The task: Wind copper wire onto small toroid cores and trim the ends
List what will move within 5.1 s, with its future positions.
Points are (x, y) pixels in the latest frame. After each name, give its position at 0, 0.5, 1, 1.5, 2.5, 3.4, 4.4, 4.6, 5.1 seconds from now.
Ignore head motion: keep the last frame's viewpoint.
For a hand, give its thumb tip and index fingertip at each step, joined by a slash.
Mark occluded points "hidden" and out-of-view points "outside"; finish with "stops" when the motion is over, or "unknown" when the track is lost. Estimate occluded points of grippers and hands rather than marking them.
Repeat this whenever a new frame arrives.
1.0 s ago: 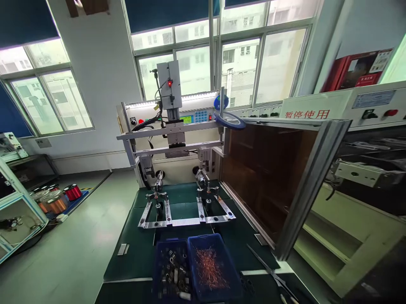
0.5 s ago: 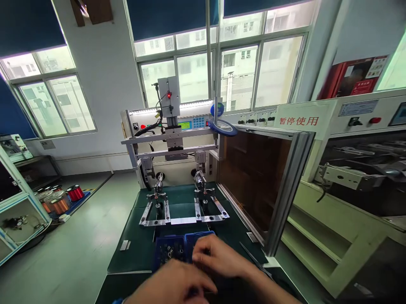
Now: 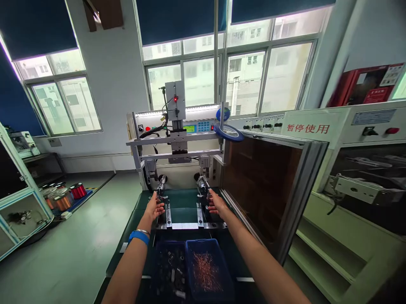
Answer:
copper-wound toroid coil: hidden hidden (201, 185) outside hidden hidden hidden hidden hidden
copper-wound toroid coil: hidden hidden (159, 197) (161, 210) hidden hidden hidden hidden hidden
small dark toroid core: hidden hidden hidden hidden hidden (174, 258) (162, 236) (161, 235) (165, 241)
small dark toroid core: hidden hidden hidden hidden (182, 259) (185, 259) (206, 188) (206, 192) (208, 195)
left hand: (156, 192)/(161, 200) (157, 190)/(161, 199) (158, 190)/(160, 194) (160, 201)/(162, 204) outside (171, 256)/(172, 258) (164, 234)/(164, 231) (164, 235)/(163, 232) (168, 242)/(168, 237)
right hand: (210, 190)/(207, 199) (207, 189)/(205, 197) (201, 182)/(198, 186) outside (184, 262)/(182, 258) (188, 267)/(184, 262) (206, 188)/(207, 187) (207, 193)/(208, 193) (207, 196)/(208, 196)

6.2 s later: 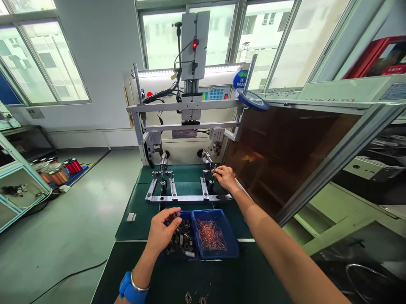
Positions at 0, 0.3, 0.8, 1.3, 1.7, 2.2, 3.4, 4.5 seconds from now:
small dark toroid core: (177, 215) (175, 215) (173, 214) (169, 213) (169, 213) (165, 210) stops
left hand: (179, 218)/(179, 209) (178, 217)/(177, 211) (177, 215)/(175, 210) (172, 213)/(171, 208) (173, 213)/(170, 208) (168, 211)/(164, 206) (165, 210)/(161, 204) (167, 209)/(166, 205)

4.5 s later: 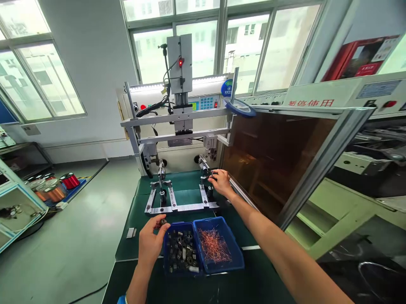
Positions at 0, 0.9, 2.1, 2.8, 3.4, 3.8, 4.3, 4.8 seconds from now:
small dark toroid core: (163, 222) (162, 222) (162, 222) (164, 222) (164, 222) (165, 222) (170, 227) (163, 222)
left hand: (167, 222)/(166, 217) (166, 222)/(164, 216) (167, 223)/(164, 217) (169, 223)/(164, 217) (169, 223)/(165, 217) (169, 224)/(167, 218) (174, 227)/(173, 220) (167, 222)/(166, 217)
right hand: (209, 179)/(209, 180) (213, 169)/(212, 177) (210, 176)/(211, 175) (210, 176)/(211, 175) (209, 178)/(211, 179) (209, 181)/(211, 182) (207, 179)/(210, 181) (208, 177)/(208, 180)

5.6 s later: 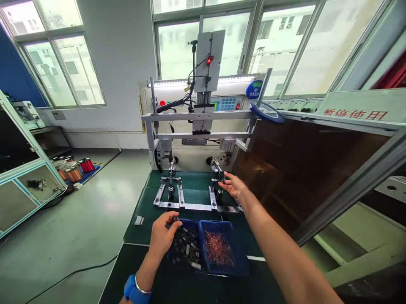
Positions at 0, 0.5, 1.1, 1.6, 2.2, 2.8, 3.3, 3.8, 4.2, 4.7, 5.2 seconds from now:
small dark toroid core: (175, 219) (176, 219) (172, 172) (172, 177) (171, 177) (169, 179) (171, 179) hidden hidden hidden hidden
small dark toroid core: (221, 179) (223, 171) (220, 240) (222, 240) (225, 239) (227, 234) (222, 237) (227, 178) (224, 179) stops
left hand: (179, 220)/(179, 214) (179, 221)/(178, 215) (172, 176)/(170, 172) (173, 177)/(172, 175) (170, 179)/(172, 177) (169, 181)/(171, 179) (170, 181)/(169, 177) (165, 210)/(161, 206) (164, 209)/(162, 207) stops
right hand: (225, 174)/(223, 177) (224, 170)/(222, 169) (218, 239)/(211, 234) unknown

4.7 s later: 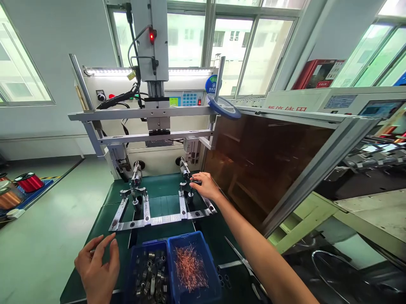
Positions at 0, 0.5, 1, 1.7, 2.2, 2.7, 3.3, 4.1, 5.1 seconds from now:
small white tube: outside outside outside outside (176, 279) (184, 280) (190, 246) hidden hidden
left hand: (114, 240)/(113, 237) (114, 240)/(112, 236) (119, 241)/(120, 237) (148, 288)/(152, 283) (132, 243)/(132, 235) (126, 183)/(127, 177) (132, 190)/(132, 186) (132, 189)/(132, 189) (133, 194)/(132, 193)
right hand: (191, 185)/(190, 181) (191, 186)/(189, 185) (190, 188)/(190, 187) outside (179, 278)/(175, 275) (189, 281)/(184, 283) (193, 246)/(189, 243) (188, 183)/(192, 184) (188, 188)/(188, 186)

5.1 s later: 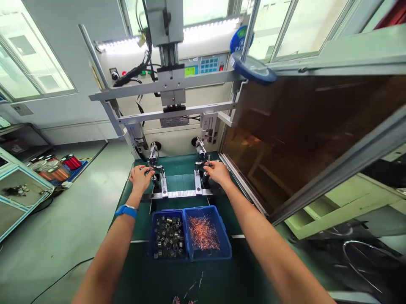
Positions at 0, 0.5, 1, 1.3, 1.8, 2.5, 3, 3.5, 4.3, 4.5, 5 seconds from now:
copper-wound toroid coil: (191, 302) (191, 302) (191, 302) (191, 302) (215, 283) (183, 240) (183, 243) (173, 232) (186, 246) (187, 248) (184, 251)
left hand: (152, 172)/(151, 171) (93, 278)/(94, 263) (90, 303)/(89, 298) (97, 283)/(86, 267) (179, 235)/(178, 223) (184, 241)/(180, 236) (183, 244)/(179, 240) (170, 228)/(170, 225) (186, 247)/(181, 240) (185, 245)/(180, 239) (184, 243)/(183, 242)

